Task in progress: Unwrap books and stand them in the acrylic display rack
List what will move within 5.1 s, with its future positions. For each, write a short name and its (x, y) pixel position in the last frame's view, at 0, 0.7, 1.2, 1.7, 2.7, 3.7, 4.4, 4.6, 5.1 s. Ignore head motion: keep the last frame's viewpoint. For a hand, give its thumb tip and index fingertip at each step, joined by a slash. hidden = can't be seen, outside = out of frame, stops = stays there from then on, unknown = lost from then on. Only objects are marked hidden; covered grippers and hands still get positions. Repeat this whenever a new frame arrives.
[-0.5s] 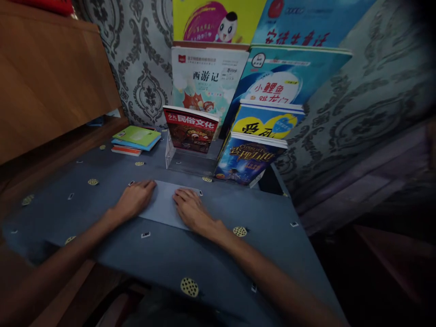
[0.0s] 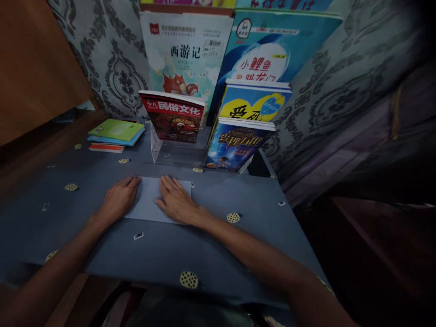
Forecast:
grey notebook: (159, 199) (161, 200) (160, 199) (158, 198) (158, 196) (178, 193) (177, 201) stops
left hand: (137, 185)/(141, 180) (149, 197)/(151, 186) (152, 217)/(159, 199) (142, 228)/(150, 218) (148, 214)/(164, 206) (165, 182)/(159, 179) (164, 184)/(167, 179) stops
right hand: (155, 200)/(159, 182) (179, 199)/(182, 182) (168, 228)/(160, 212) (145, 214)/(129, 208) (183, 197)/(177, 188) (197, 185)/(200, 194) (193, 190)/(193, 196) (168, 192)/(163, 187) (181, 189)/(184, 174)

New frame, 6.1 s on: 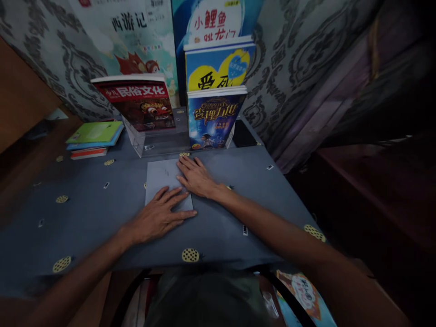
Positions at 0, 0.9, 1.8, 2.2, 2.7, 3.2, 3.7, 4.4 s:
grey notebook: (168, 186) (167, 186) (166, 189) (165, 186) (162, 180) (147, 159) (155, 163) (148, 140)
left hand: (181, 219)/(196, 213) (179, 218)/(194, 213) (147, 176)/(146, 169) (149, 172)/(148, 174) (136, 154)/(146, 162) (110, 138)/(127, 160) (128, 147)/(135, 157) (118, 125)/(125, 136)
right hand: (178, 176)/(174, 165) (163, 177)/(162, 163) (172, 212)/(170, 187) (172, 208)/(171, 177) (181, 182)/(175, 163) (167, 156)/(162, 154) (173, 158)/(176, 152) (164, 122)/(164, 129)

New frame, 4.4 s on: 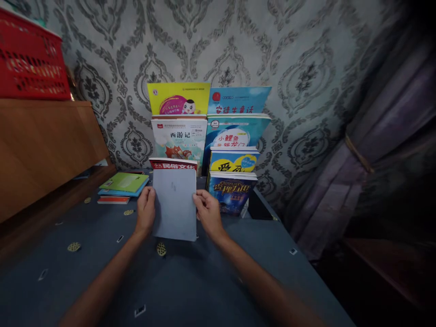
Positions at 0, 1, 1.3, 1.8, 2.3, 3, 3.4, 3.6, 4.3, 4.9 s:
grey notebook: (175, 204) (172, 156) (173, 164) (174, 173) stops
left hand: (155, 188)/(156, 196) (153, 149)/(155, 152) (154, 157)/(157, 159) (156, 167)/(157, 170) stops
right hand: (191, 194)/(189, 197) (193, 156)/(188, 155) (192, 163)/(187, 161) (190, 173)/(190, 160) (188, 178)/(194, 163) (188, 181)/(192, 165) stops

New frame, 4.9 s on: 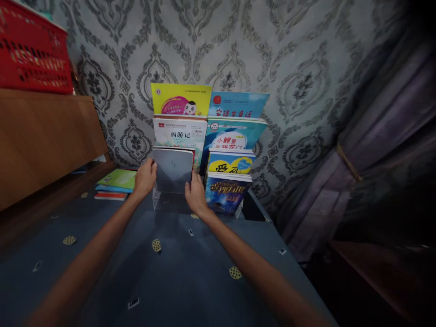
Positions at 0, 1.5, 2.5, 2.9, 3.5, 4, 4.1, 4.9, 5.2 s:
green book with guitar boy cover: (120, 179) (120, 179) (122, 182) (121, 186) (114, 209) (127, 238) (135, 242) (153, 248) (153, 247)
left hand: (155, 164)/(157, 166) (149, 178)/(149, 171) (135, 196)/(133, 187) (126, 202)/(131, 194) (115, 228)/(123, 223) (140, 261)/(148, 256) (152, 266)/(159, 260) (134, 230)/(142, 222) (133, 231)/(143, 223)
right hand: (187, 181)/(190, 166) (188, 198)/(191, 180) (179, 235)/(170, 224) (178, 236)/(168, 227) (176, 237)/(167, 229) (175, 236)/(165, 230) (175, 236)/(164, 230) (147, 259)/(140, 252) (141, 250)/(143, 231)

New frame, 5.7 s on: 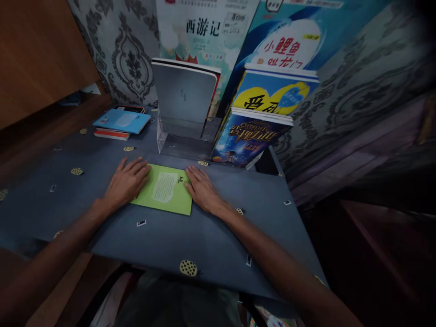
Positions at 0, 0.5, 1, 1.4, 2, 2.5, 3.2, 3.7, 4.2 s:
green book with guitar boy cover: (161, 187) (159, 186) (158, 179) (171, 177) (179, 189) (178, 196) stops
left hand: (149, 178)/(153, 171) (163, 210)/(170, 191) (160, 192)/(159, 191) (158, 173)/(148, 185) (162, 168)/(160, 177) (166, 177)/(168, 173) (166, 178)/(168, 173) (185, 178)/(189, 175) (183, 178)/(188, 174)
right hand: (184, 183)/(182, 170) (185, 183)/(182, 170) (188, 178)/(181, 177) (186, 186)/(188, 180) (196, 182)/(193, 185) (197, 181)/(200, 190) (189, 176)/(188, 164) (200, 183)/(192, 172) (197, 245)/(182, 230)

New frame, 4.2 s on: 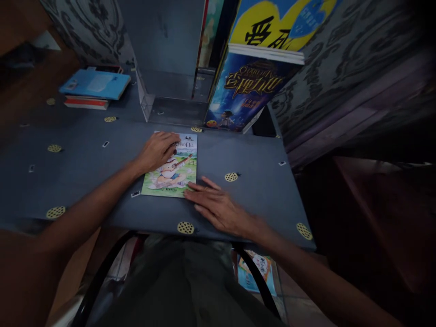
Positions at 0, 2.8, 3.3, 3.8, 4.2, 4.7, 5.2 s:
green book with guitar boy cover: (172, 163) (170, 140) (172, 139) (169, 134) (150, 154) (155, 159) (163, 162)
right hand: (193, 208)/(178, 196) (196, 155)/(194, 157) (198, 154)/(191, 149) (194, 136)/(189, 141) (186, 145)/(183, 151) (187, 158)/(189, 151) (203, 150)/(194, 146)

